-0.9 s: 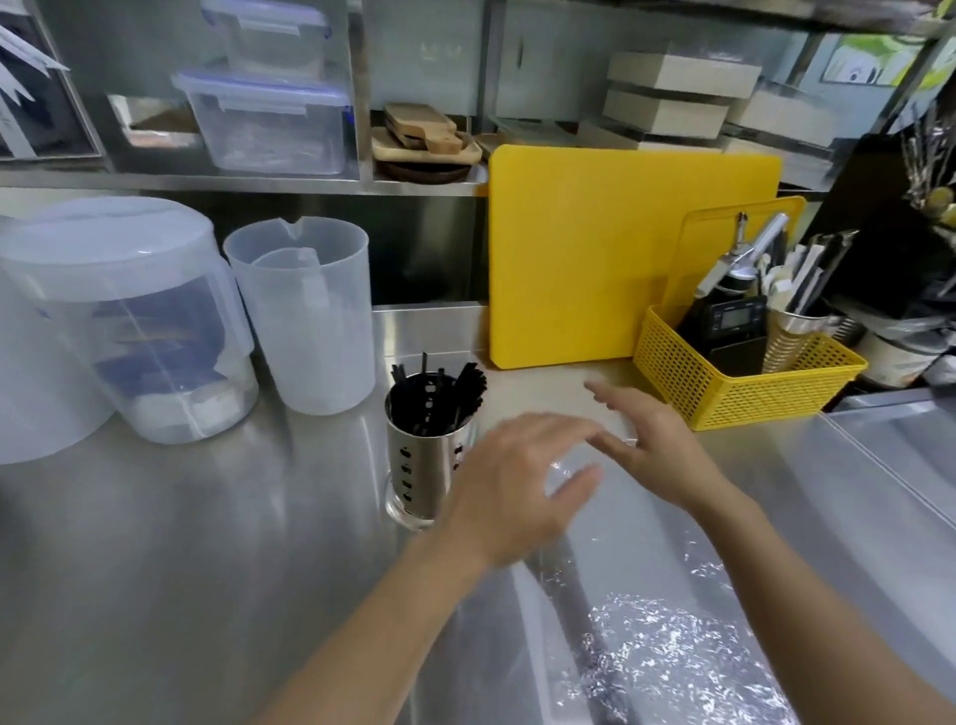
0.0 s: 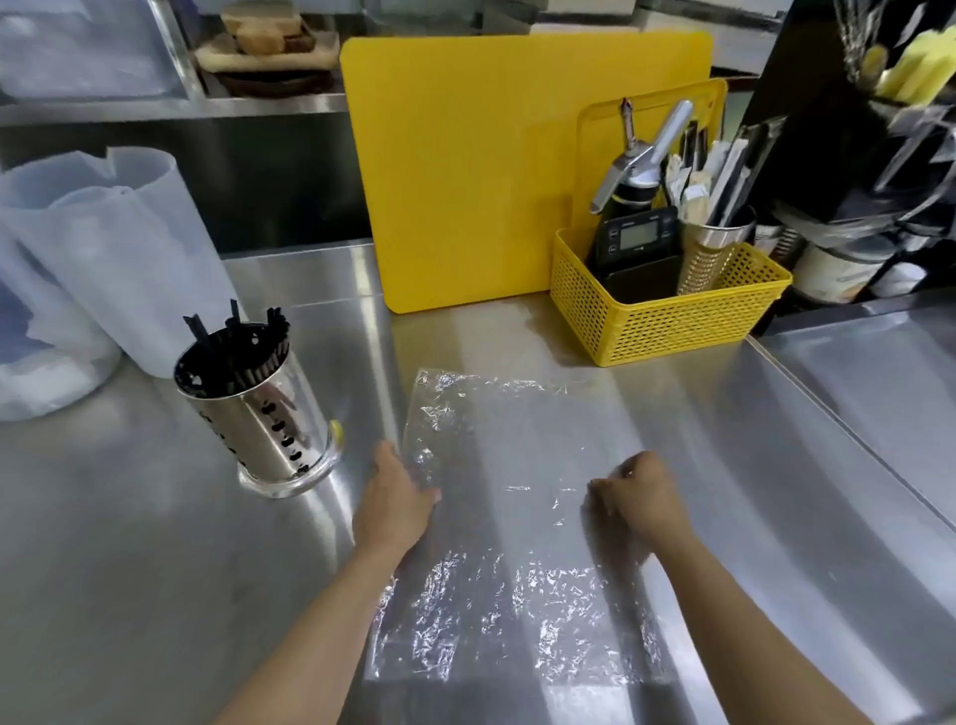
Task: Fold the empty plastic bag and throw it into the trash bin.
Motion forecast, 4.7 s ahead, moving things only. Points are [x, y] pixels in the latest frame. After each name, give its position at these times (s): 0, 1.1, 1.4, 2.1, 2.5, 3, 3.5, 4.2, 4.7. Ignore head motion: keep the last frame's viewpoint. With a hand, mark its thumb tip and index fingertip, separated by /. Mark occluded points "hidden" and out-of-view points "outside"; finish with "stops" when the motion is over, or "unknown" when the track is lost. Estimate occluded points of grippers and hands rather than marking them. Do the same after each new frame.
clear plastic bag: [515, 526] [505, 571] [498, 600] [483, 527] [511, 536] [519, 586] [486, 627] outside outside
left hand: [439, 490]/[397, 455] [371, 496]/[394, 513] [422, 472]/[460, 485] [450, 506]/[439, 497] [449, 520]/[450, 515] [428, 506]/[459, 501] [442, 611]/[418, 612] [561, 714]/[555, 723] outside
right hand: [593, 488]/[615, 486] [653, 502]/[624, 501] [552, 534]/[543, 520] [554, 513]/[547, 501] [582, 522]/[586, 525] [604, 531]/[580, 505] [561, 597]/[556, 581] outside outside

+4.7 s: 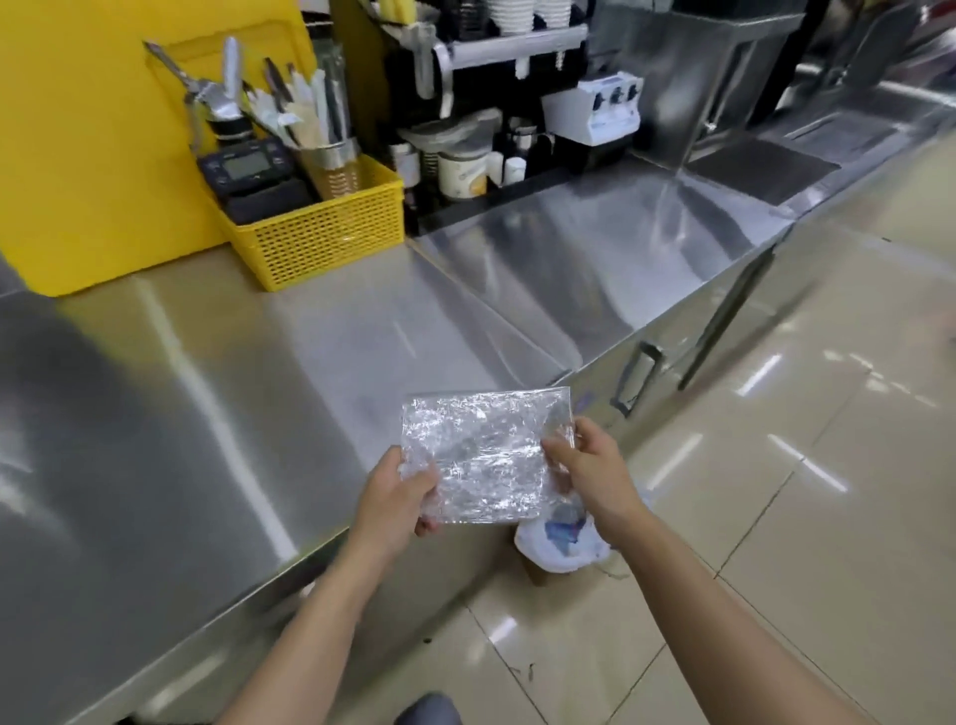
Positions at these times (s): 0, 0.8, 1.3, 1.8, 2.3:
clear plastic bag: [487, 456] [635, 431] [597, 487] [565, 528] [591, 502]
left hand: [437, 466]/[426, 466] [609, 447]/[603, 452] [598, 506]/[587, 496] [574, 540]/[565, 547] [587, 499]/[577, 495]
right hand: [544, 439]/[543, 441] [677, 415]/[688, 402] [629, 492]/[621, 482] [584, 532]/[578, 520] [606, 501]/[601, 486]

